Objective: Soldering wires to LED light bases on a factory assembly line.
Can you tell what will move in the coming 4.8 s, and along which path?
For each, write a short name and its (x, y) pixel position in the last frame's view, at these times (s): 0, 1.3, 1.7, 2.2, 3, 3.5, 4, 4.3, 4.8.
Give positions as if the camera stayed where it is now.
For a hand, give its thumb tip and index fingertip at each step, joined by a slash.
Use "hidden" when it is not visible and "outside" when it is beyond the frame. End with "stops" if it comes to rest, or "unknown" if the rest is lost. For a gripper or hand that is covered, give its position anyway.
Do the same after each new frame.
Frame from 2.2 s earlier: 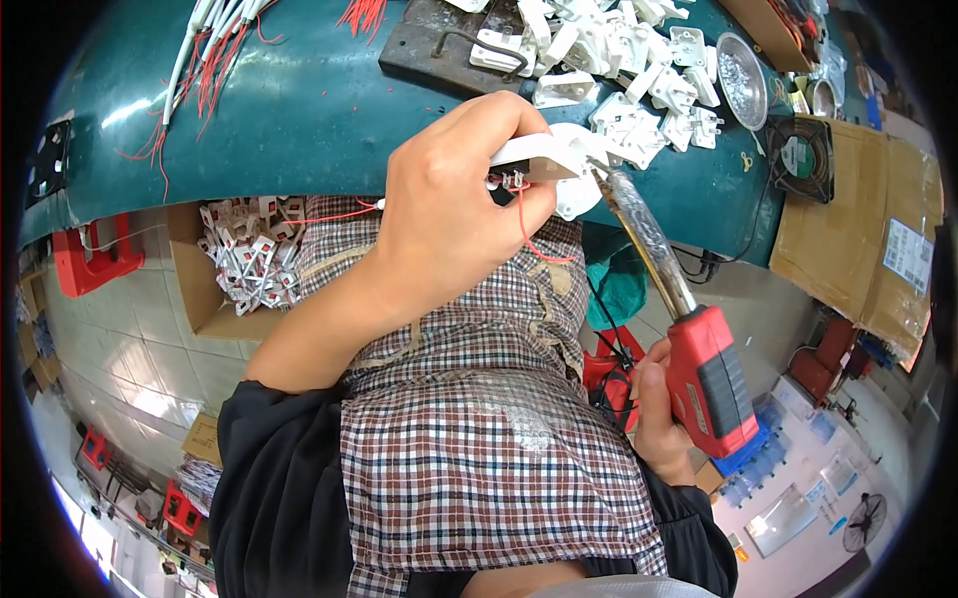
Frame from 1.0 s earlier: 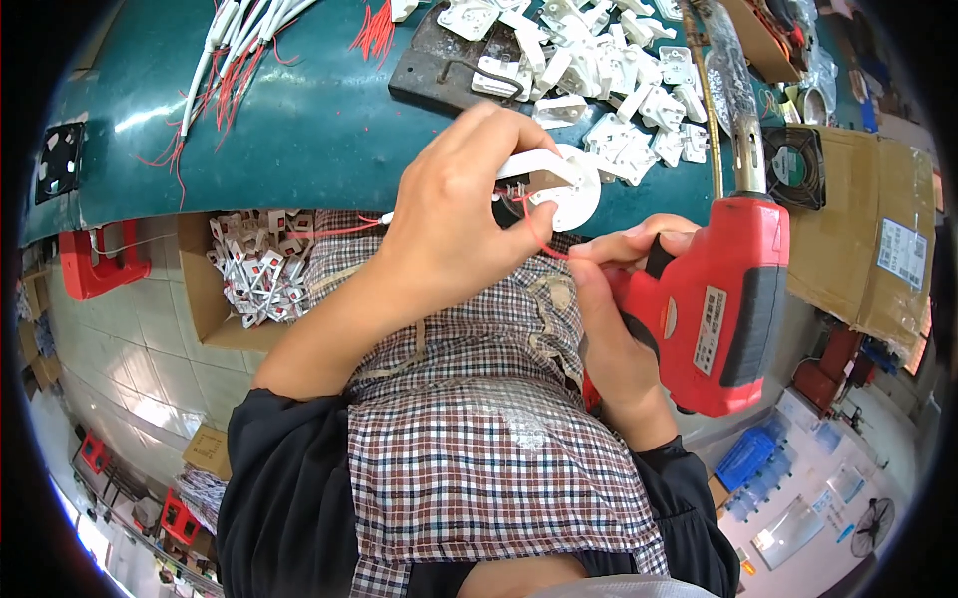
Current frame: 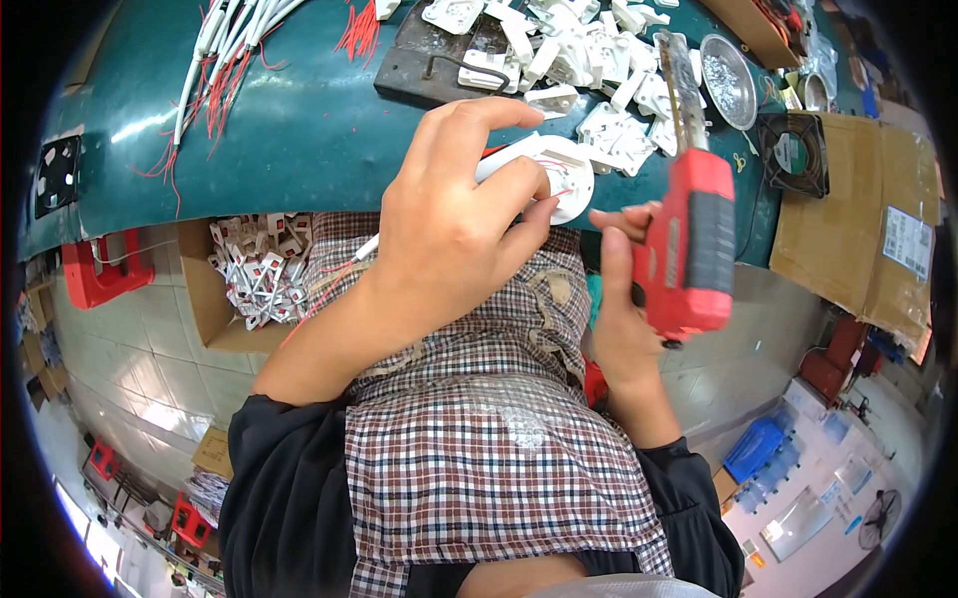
red soldering gun: (692, 224) (696, 361) (697, 366) (723, 380) (756, 331) (669, 148) (641, 137) (625, 125) (643, 137)
white switch housing with stem and red wires: (506, 160) (509, 157) (509, 158) (508, 159) (511, 152) (523, 140) (543, 157) (494, 137) (211, 272)
white plastic plug base: (564, 176) (564, 176) (564, 176) (564, 176) (564, 176) (564, 176) (566, 182) (531, 161) (235, 271)
left hand: (533, 199)/(529, 192) (532, 205)/(535, 189) (536, 207)/(535, 192) (538, 209)/(536, 191) (534, 203)/(532, 188) (539, 198)/(540, 173) (557, 203)/(584, 125) (516, 199)/(524, 108) (242, 291)/(214, 251)
right hand: (604, 242)/(640, 209) (627, 386)/(640, 366) (630, 387)/(647, 366) (645, 397)/(659, 379) (684, 335)/(696, 314) (617, 175)/(661, 153) (607, 164)/(643, 137) (604, 157)/(637, 124) (605, 154)/(650, 133)

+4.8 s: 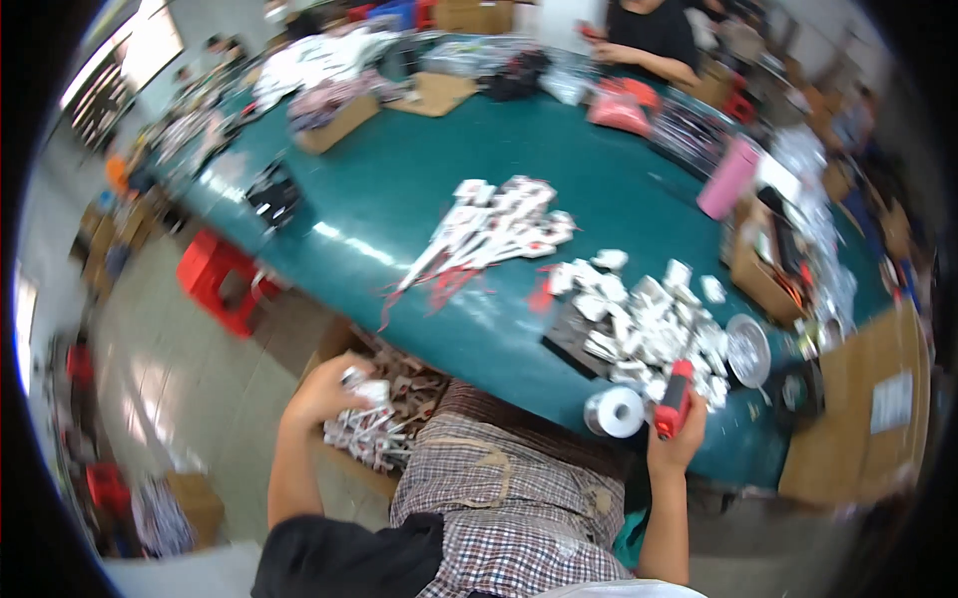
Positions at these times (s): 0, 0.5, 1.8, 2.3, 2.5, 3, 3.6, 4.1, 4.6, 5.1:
red soldering gun: (677, 392) (679, 370) (717, 432) (708, 429) (709, 425) (715, 457) (762, 462) (747, 476) (748, 475) (746, 465)
white plastic plug base: hidden hidden hidden (648, 438) (646, 416) (580, 373) (641, 409) (619, 408) stops
left hand: (371, 409)/(366, 370) (498, 378)/(514, 363) (643, 444)/(683, 412) (639, 442)/(679, 408) (632, 426)/(666, 382) (570, 386)/(584, 339) (632, 426)/(645, 388) (600, 422)/(634, 394) (567, 341)/(575, 313) (500, 263)/(489, 243)
right hand: (652, 404)/(681, 388) (664, 386)/(700, 387) (662, 454)/(714, 454) (658, 450)/(706, 451) (659, 446)/(705, 447) (668, 454)/(695, 455) (711, 460)/(735, 447) (703, 473)/(726, 460) (702, 475)/(728, 459) (700, 466)/(723, 451)

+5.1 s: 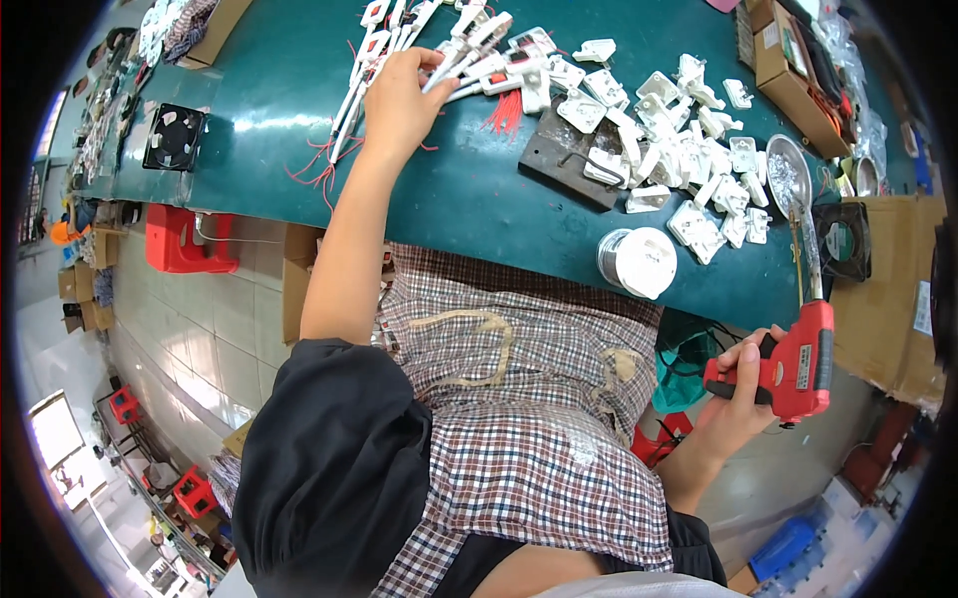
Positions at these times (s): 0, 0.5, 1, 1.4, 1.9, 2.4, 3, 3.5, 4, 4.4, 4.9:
red soldering gun: (801, 354) (803, 348) (828, 366) (814, 280) (803, 271) (791, 275) (781, 273) (793, 359) (755, 443) (724, 421) (721, 415)
white switch housing with stem and red wires: (488, 31) (467, 29) (567, 33) (702, 200) (702, 235) (688, 239) (623, 260) (599, 258) (606, 253) (615, 254) (617, 257)
left hand: (454, 83)/(434, 63) (447, 49)/(433, 31) (550, 69)/(564, 42) (669, 249)/(682, 186) (659, 275)/(694, 216) (657, 283)/(676, 227) (654, 288)/(646, 237) (622, 261)/(612, 236) stops
right hand: (749, 344)/(775, 326) (750, 342)/(777, 323) (755, 346)/(800, 322) (693, 261)/(756, 233) (692, 266)/(751, 236) (679, 273)/(741, 238) (672, 288)/(725, 248) (730, 366)/(756, 326) (696, 444)/(718, 416) (661, 424)/(672, 406) (658, 421)/(671, 402)

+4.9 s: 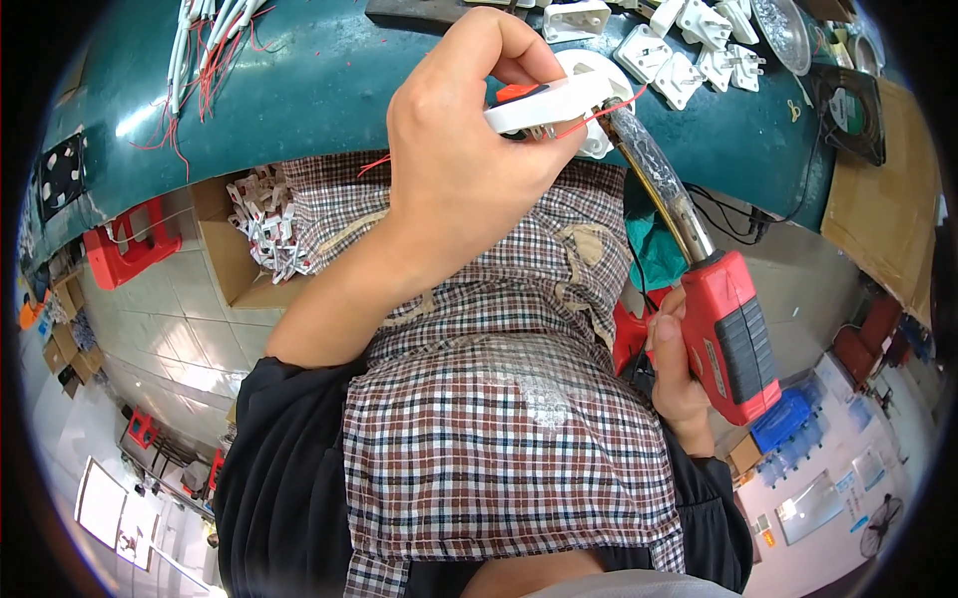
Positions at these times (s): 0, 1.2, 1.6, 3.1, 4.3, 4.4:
red soldering gun: (724, 318) (727, 328) (727, 328) (798, 131) (694, 127) (705, 134)
white switch housing with stem and red wires: (545, 105) (547, 104) (549, 103) (543, 69) (516, 60) (521, 58)
left hand: (559, 102)/(539, 73) (567, 104)/(544, 77) (568, 105)/(546, 79) (554, 101)/(552, 48) (561, 118)/(550, 111) (560, 115)/(550, 108)
right hand: (642, 325)/(656, 300) (647, 331)/(663, 302) (648, 331)/(663, 302) (644, 132)/(704, 85) (572, 163)/(650, 118) (578, 156)/(660, 117)

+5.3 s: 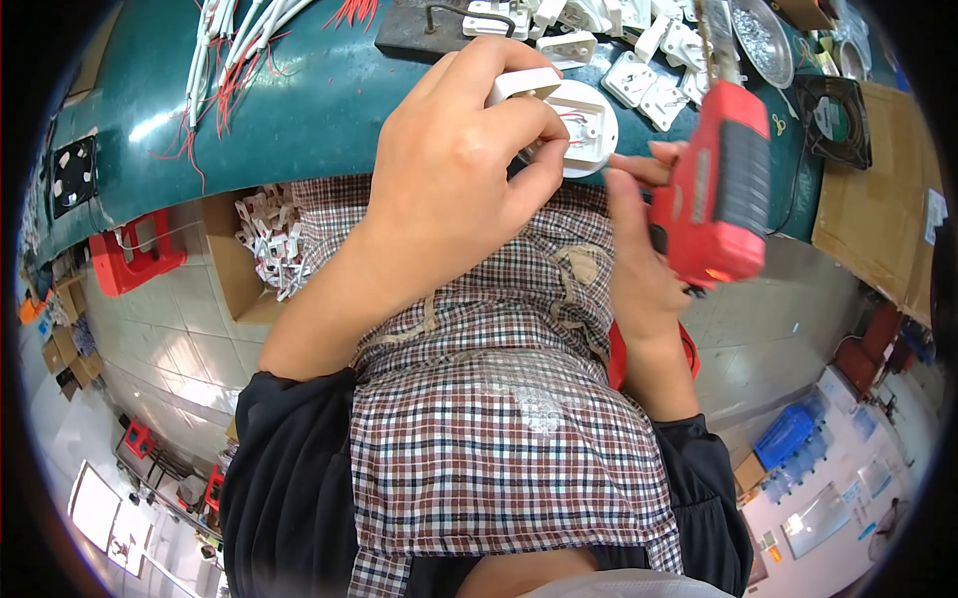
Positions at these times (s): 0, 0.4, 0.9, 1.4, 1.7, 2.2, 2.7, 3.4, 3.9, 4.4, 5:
red soldering gun: (718, 167) (790, 345) (759, 363) (757, 356) (758, 359) (753, 357) (773, 373) (812, 325) (752, 132) (724, 103) (744, 158)
white plastic plug base: (578, 127) (578, 127) (578, 127) (578, 127) (578, 127) (578, 127) (578, 127) (578, 127) (569, 130) (280, 177) hidden
white switch housing with stem and red wires: (522, 87) (530, 94) (536, 95) (541, 95) (542, 97) (543, 97) (538, 97) (524, 89) (517, 127) (226, 195) hidden
white plastic plug base: hidden hidden hidden hidden hidden hidden hidden hidden hidden (680, 111) (628, 158)
left hand: (547, 142)/(545, 129) (552, 147)/(553, 132) (555, 149)/(559, 137) (560, 148)/(564, 136) (559, 151)/(566, 138) (561, 150)/(565, 138) (555, 153)/(566, 138) (549, 148)/(556, 133) (562, 168)/(581, 99) (295, 220)/(271, 143) (562, 198)/(595, 162)
right hand: (599, 185)/(664, 150) (709, 358)/(736, 300) (697, 368)/(703, 350) (696, 360)/(704, 352) (681, 368)/(695, 345) (678, 366)/(691, 341) (708, 368)/(719, 363) (754, 311)/(757, 299) (679, 149)/(739, 136) (668, 126)/(719, 108) (620, 202)/(686, 152)

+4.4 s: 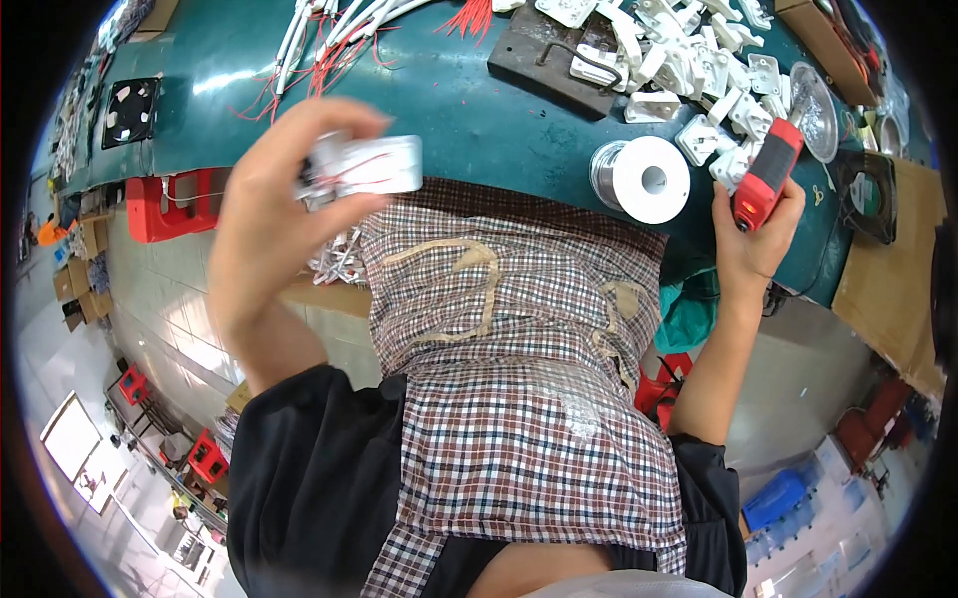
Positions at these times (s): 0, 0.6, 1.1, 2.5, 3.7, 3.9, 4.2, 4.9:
red soldering gun: (771, 164) (784, 220) (786, 236) (674, 168) (795, 203) (836, 185) (824, 174) (808, 192)
white plastic plug base: (732, 167) (690, 207) (685, 210) hidden (670, 187) stops
white switch housing with stem and red wires: hidden hidden hidden hidden outside (633, 88) (651, 146) (608, 169)
left hand: (379, 209)/(375, 129) (630, 234)/(667, 207) (643, 233)/(669, 213) (388, 64)/(389, 46) outside (595, 81)/(622, 76) (628, 154)/(646, 127) (646, 205)/(615, 172)
right hand: (719, 180)/(766, 169) (674, 245)/(737, 208) (665, 250)/(738, 212) (658, 215)/(694, 160) (671, 218)/(743, 166) (701, 182)/(774, 129) (691, 171)/(755, 123) (669, 198)/(728, 156)

